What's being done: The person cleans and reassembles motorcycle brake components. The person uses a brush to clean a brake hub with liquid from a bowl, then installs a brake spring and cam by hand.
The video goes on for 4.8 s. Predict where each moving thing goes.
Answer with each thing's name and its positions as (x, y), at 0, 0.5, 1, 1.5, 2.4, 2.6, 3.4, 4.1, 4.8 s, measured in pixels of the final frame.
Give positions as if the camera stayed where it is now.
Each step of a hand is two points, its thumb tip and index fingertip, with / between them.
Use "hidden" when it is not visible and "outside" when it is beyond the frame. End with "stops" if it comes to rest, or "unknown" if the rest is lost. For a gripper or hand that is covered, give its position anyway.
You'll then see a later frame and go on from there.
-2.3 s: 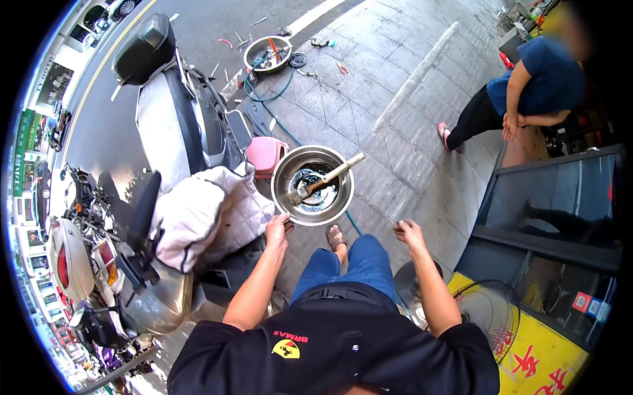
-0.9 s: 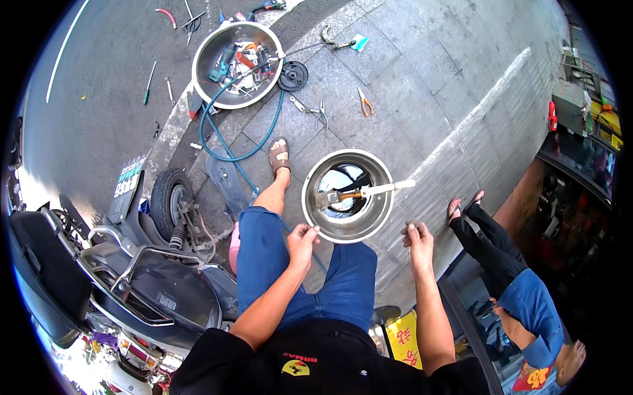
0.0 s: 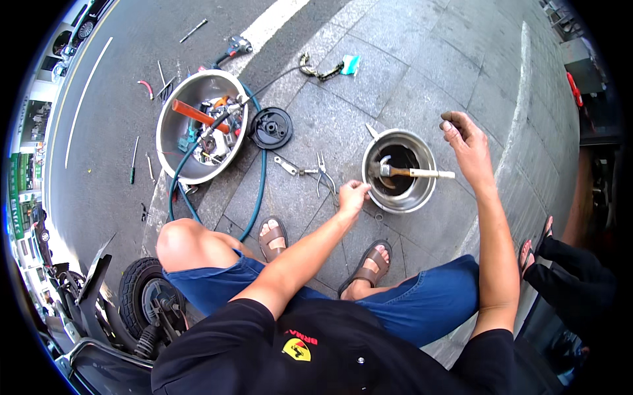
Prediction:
small steel bowl with dark liquid: (399, 171) (409, 188) (404, 190) stops
wooden-handled brush: (410, 172) (412, 188) (415, 182) stops
air blow gun with blue hose: (235, 107) (235, 107) (235, 107) (229, 114) (408, 166) (376, 179) (365, 192) (362, 168) (215, 137)
curved brake shoe: (306, 67) (306, 67) (306, 67) (306, 67) (306, 67) (308, 73) (316, 83) (274, 65) (117, 154)
curved brake shoe: (331, 72) (331, 72) (331, 72) (331, 72) (331, 72) (331, 72) (341, 75) (282, 76) (127, 149)
left hand: (363, 183)/(361, 185) (378, 196)/(375, 198) (211, 94)/(204, 95) (206, 139)/(198, 132) (309, 81)/(303, 77) (306, 66)/(293, 65) (334, 78)/(335, 70) (264, 55)/(271, 52) (102, 153)/(111, 148)
right hand: (438, 125)/(436, 120) (423, 154)/(423, 147) (329, 107)/(331, 99) (381, 129)/(387, 129) (370, 158)/(378, 154) (346, 169)/(358, 170) (339, 184)/(351, 188) (335, 169)/(344, 171) (195, 155)/(190, 144)

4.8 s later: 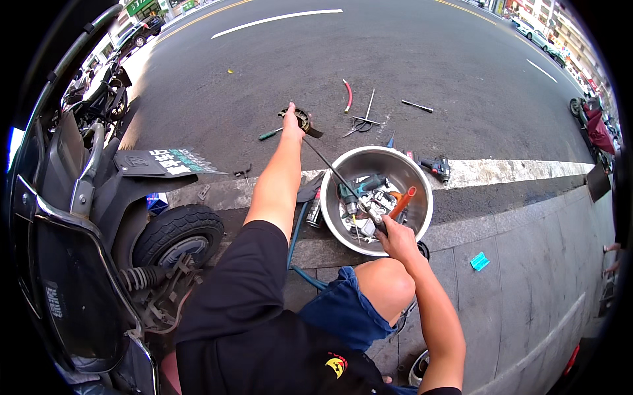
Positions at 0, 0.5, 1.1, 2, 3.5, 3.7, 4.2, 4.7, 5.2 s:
air blow gun with blue hose: (372, 213) (360, 204) (357, 201) (365, 216) (372, 234) (373, 236) (376, 228) (444, 213) (460, 208)
curved brake shoe: (297, 118) (291, 128) (304, 129) (299, 135) (301, 151) (307, 147) (317, 146) (408, 208) (447, 191)
curved brake shoe: (310, 128) (296, 145) (302, 145) (315, 140) (325, 128) stops
left hand: (289, 99)/(298, 106) (287, 109)/(291, 117) (301, 109)/(305, 121) (294, 114)/(307, 114) (294, 128)/(296, 131) (300, 124)/(302, 128) (303, 122)/(310, 129) (412, 160)/(420, 178) (459, 156)/(462, 172)
right hand: (378, 232)/(383, 221) (362, 221)/(371, 215) (363, 214)/(373, 209) (370, 233)/(378, 226) (375, 249)/(383, 241) (376, 252)/(384, 246) (377, 243)/(385, 234) (432, 234)/(443, 223) (447, 227)/(454, 214)

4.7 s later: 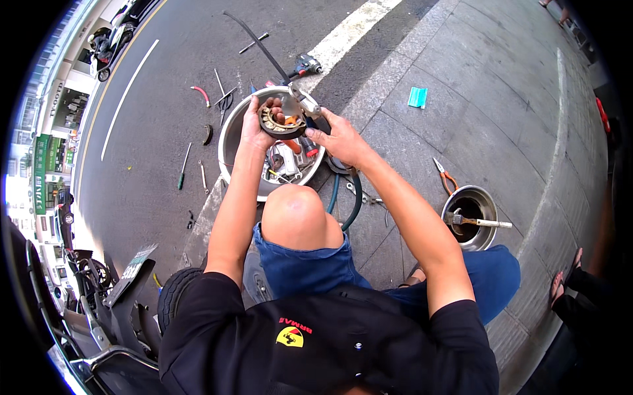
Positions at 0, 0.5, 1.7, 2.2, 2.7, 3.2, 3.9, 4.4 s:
air blow gun with blue hose: (307, 103) (311, 88) (252, 166) (247, 161) (255, 164) (292, 155) (265, 165) (242, 163)
curved brake shoe: (281, 129) (263, 93) (190, 143) (195, 154) (200, 152) (205, 139) (204, 156) (207, 177)
curved brake shoe: (209, 134) (209, 134) (209, 134) (209, 134) (209, 134) (209, 128) (196, 135) (197, 155)
left hand: (247, 96)/(267, 99) (237, 63)/(266, 64) (176, 136)/(185, 133) (184, 147)/(192, 144) (189, 150)/(198, 143) (210, 136)/(208, 136) (191, 138)/(203, 138) (190, 155)/(203, 157)
right hand: (305, 132)/(318, 109) (299, 115)/(303, 97) (267, 174)/(272, 163) (261, 172)/(266, 161) (268, 172)/(273, 162) (297, 169)/(308, 162) (277, 174)/(282, 164) (256, 170)/(264, 162)

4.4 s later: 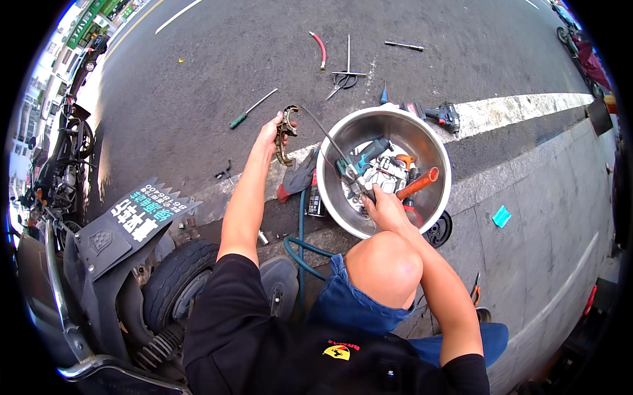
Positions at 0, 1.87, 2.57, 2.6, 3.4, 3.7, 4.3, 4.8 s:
wooden-handled brush: (487, 350) (487, 350) (487, 350) (487, 350) (487, 350) (487, 350) (487, 350) (481, 333)
air blow gun with blue hose: (360, 186) (362, 190) (482, 225) (485, 233) (467, 248) stops
curved brake shoe: (282, 148) (288, 134) (335, 97) (352, 99) (468, 256) (474, 262) stops
curved brake shoe: (288, 118) (299, 118) (368, 67) (399, 65) (475, 259) (479, 264) stops
left hand: (279, 111)/(292, 124) (296, 134)/(293, 120) (370, 69)/(363, 55) (390, 71)/(384, 55) (464, 263)/(470, 248) (471, 268)/(476, 256) (440, 265)/(441, 258) (407, 274)/(414, 265)
right hand: (363, 200)/(372, 194) (367, 206)/(377, 199) (472, 220)/(466, 226) (472, 226)/(465, 232) (508, 323)/(501, 328) (451, 365)/(444, 363) (469, 356)/(466, 354) (489, 337)/(485, 339)

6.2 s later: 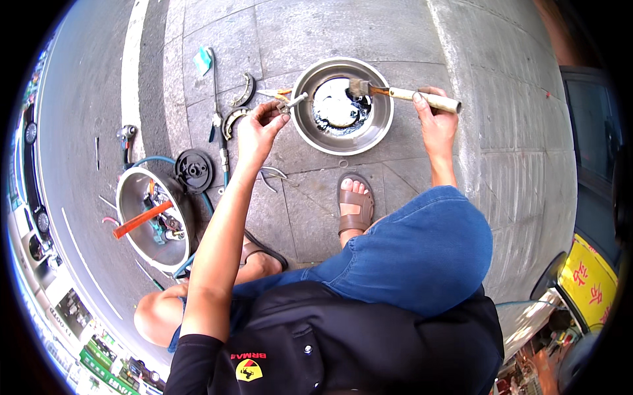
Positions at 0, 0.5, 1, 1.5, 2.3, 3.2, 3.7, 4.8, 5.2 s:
wooden-handled brush: (404, 95) (417, 101) (419, 95) (409, 108) (357, 164) (341, 156) stops
small metal brake cam: (292, 103) (313, 95) (314, 94) (316, 94) (337, 114) (345, 108) (359, 104) (362, 72) (256, 12)
round black brake backing plate: (194, 170) (194, 170) (194, 170) (194, 170) (194, 170) (194, 170) (199, 171) (180, 117) (223, 82)
left hand: (286, 118)/(278, 107) (311, 107)/(305, 91) (307, 98)/(308, 99) (301, 92)/(314, 99) (337, 120)/(344, 121) (340, 110)/(351, 109) (193, 162)/(176, 159) (158, 129)/(168, 117) (188, 65)/(201, 54)
right hand: (414, 97)/(420, 93) (433, 107)/(432, 102) (433, 103)/(436, 97) (425, 124)/(430, 114) (383, 173)/(366, 165) (342, 119)/(346, 99) (359, 108)/(357, 93) (360, 81)/(363, 66) (309, 8)/outside

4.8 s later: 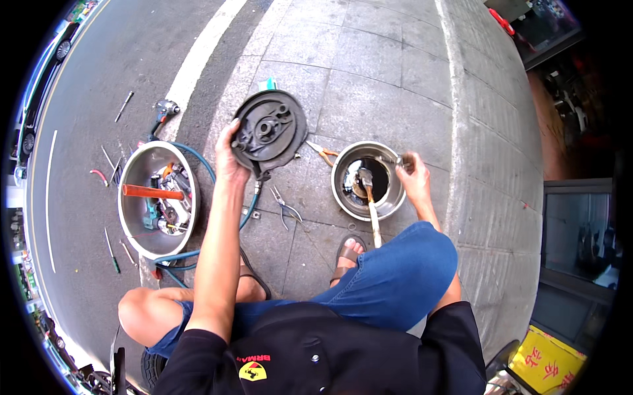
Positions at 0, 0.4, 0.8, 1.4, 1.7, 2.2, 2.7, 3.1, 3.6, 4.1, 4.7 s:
small metal brake cam: (401, 162) (420, 121) (400, 123) (399, 103) (410, 104) (401, 106) (403, 109) (409, 111) stops
round black brake backing plate: (268, 129) (355, 133) (339, 133) (321, 124) (326, 127) (321, 130) (330, 131) (335, 131) stops
left hand: (236, 125)/(246, 120) (319, 100)/(329, 98) (316, 85)/(322, 88) (308, 94)/(313, 87) (323, 112)/(315, 96) (323, 114)/(317, 97) (335, 120)/(322, 101) (334, 111)/(327, 98) (331, 107)/(327, 98) stops
right hand: (396, 168)/(401, 157) (437, 133)/(431, 103) (426, 134)/(405, 104) (408, 124)/(423, 94) (405, 122)/(420, 95) (408, 128)/(407, 89) (411, 131)/(405, 94) (408, 128)/(417, 94) (409, 130)/(412, 98) (410, 129)/(421, 97) (407, 125)/(422, 104)

